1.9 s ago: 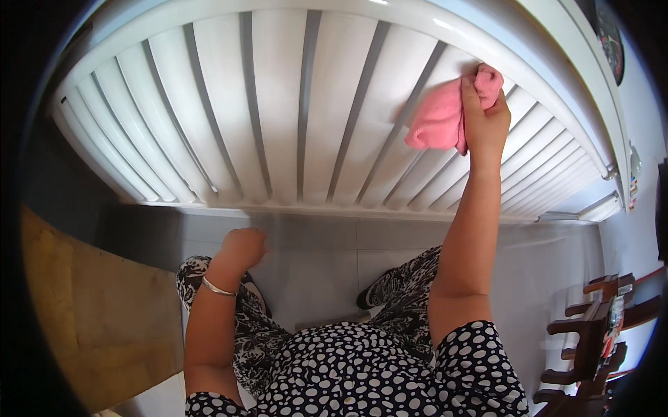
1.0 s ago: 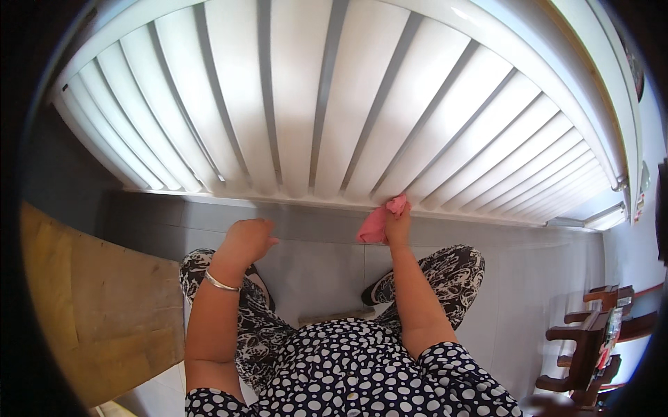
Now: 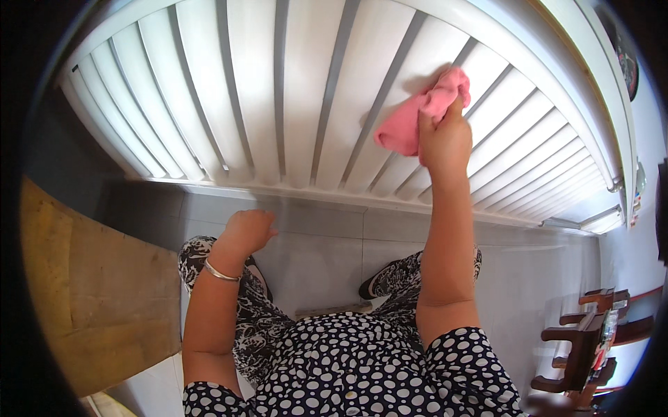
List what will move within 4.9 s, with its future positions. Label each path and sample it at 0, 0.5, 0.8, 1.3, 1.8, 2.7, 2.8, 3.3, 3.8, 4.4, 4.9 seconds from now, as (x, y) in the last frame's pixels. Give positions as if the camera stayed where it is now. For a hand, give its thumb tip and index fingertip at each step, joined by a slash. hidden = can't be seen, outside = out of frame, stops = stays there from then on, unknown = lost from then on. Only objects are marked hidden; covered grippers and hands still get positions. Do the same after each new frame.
pink cloth: (422, 112) (369, 193) (358, 210) (382, 164) (413, 119) (356, 218) (348, 214) (340, 194) (344, 192) (333, 193) (334, 186)
left hand: (273, 233)/(269, 220) (274, 233)/(270, 219) (275, 230)/(270, 218) (272, 229)/(267, 216) (273, 231)/(269, 218) (277, 228)/(273, 216) (284, 227)/(280, 213) (318, 199)/(319, 179) (335, 196)/(329, 185) (315, 174)/(331, 172) (307, 161)/(321, 162)
right hand: (425, 110)/(445, 93) (369, 188)/(385, 175) (360, 207)/(375, 193) (391, 150)/(403, 142) (425, 105)/(432, 98) (359, 204)/(367, 195) (347, 202)/(354, 189) (344, 190)/(339, 174) (363, 173)/(356, 164) (381, 169)/(376, 160) (367, 180)/(365, 180)

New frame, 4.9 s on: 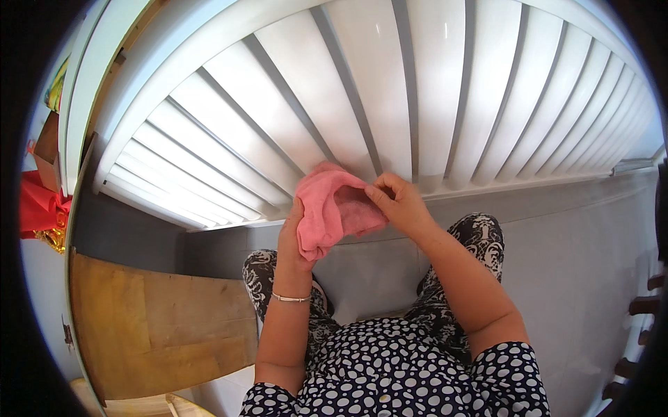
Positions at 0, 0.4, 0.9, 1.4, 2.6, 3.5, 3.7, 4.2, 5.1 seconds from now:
pink cloth: (334, 208) (338, 218) (339, 222) (333, 222) (213, 100) (328, 167) (342, 189) (355, 205) (298, 131)
left hand: (297, 197)/(319, 187) (318, 212)/(336, 204) (318, 217)/(332, 209) (318, 218)/(325, 210) (231, 119)/(180, 87) (329, 185)/(325, 169) (341, 205)/(339, 189) (355, 217)/(352, 202) (295, 137)/(285, 113)
right hand: (366, 193)/(369, 190) (346, 209)/(343, 202) (345, 213)/(348, 198) (337, 234)/(339, 188) (341, 214)/(343, 213) (351, 287)/(352, 286) (355, 304)/(356, 302) (367, 294)/(366, 293) (367, 281)/(369, 283)

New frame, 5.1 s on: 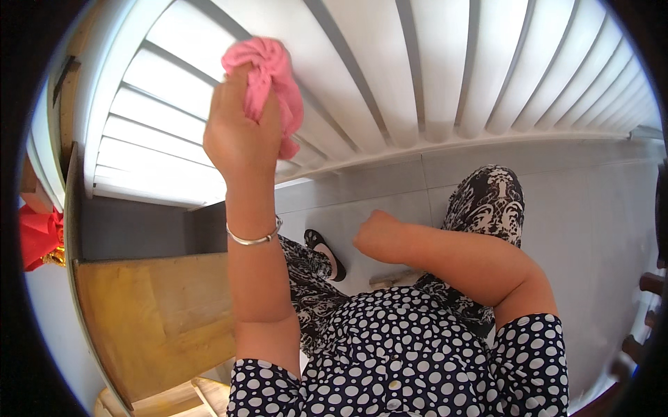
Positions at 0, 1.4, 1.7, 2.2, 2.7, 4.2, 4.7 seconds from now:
pink cloth: (267, 87) (203, 45) (264, 81) (342, 147) (360, 162) (331, 170) (262, 133)
left hand: (265, 94)/(250, 69) (201, 36)/(169, 24) (263, 89)/(242, 65) (343, 165)/(338, 146) (358, 175)/(355, 157) (335, 176)/(328, 165) (257, 131)/(244, 116)
right hand: (374, 247)/(375, 248) (380, 226)/(381, 226) (381, 241)/(381, 241) (377, 253)/(378, 252) (383, 238)/(383, 236) (379, 246)/(379, 244) (384, 233)/(382, 225)

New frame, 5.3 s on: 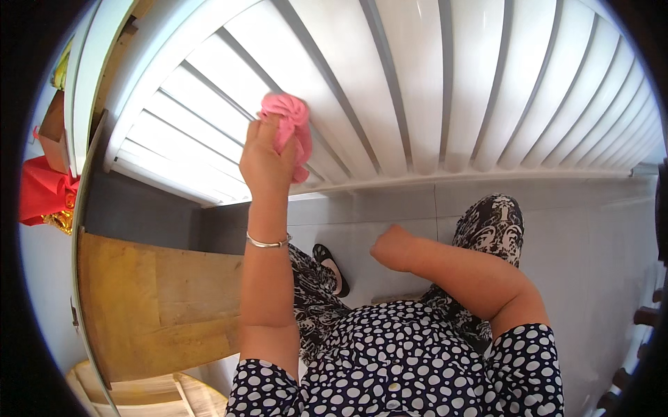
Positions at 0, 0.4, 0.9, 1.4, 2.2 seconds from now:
pink cloth: (289, 127) (329, 165) (351, 183) (271, 107) (332, 154)
left hand: (288, 139)/(280, 114) (330, 175)/(326, 160) (353, 194)/(348, 182) (268, 112)/(251, 96) (338, 169)/(327, 156)

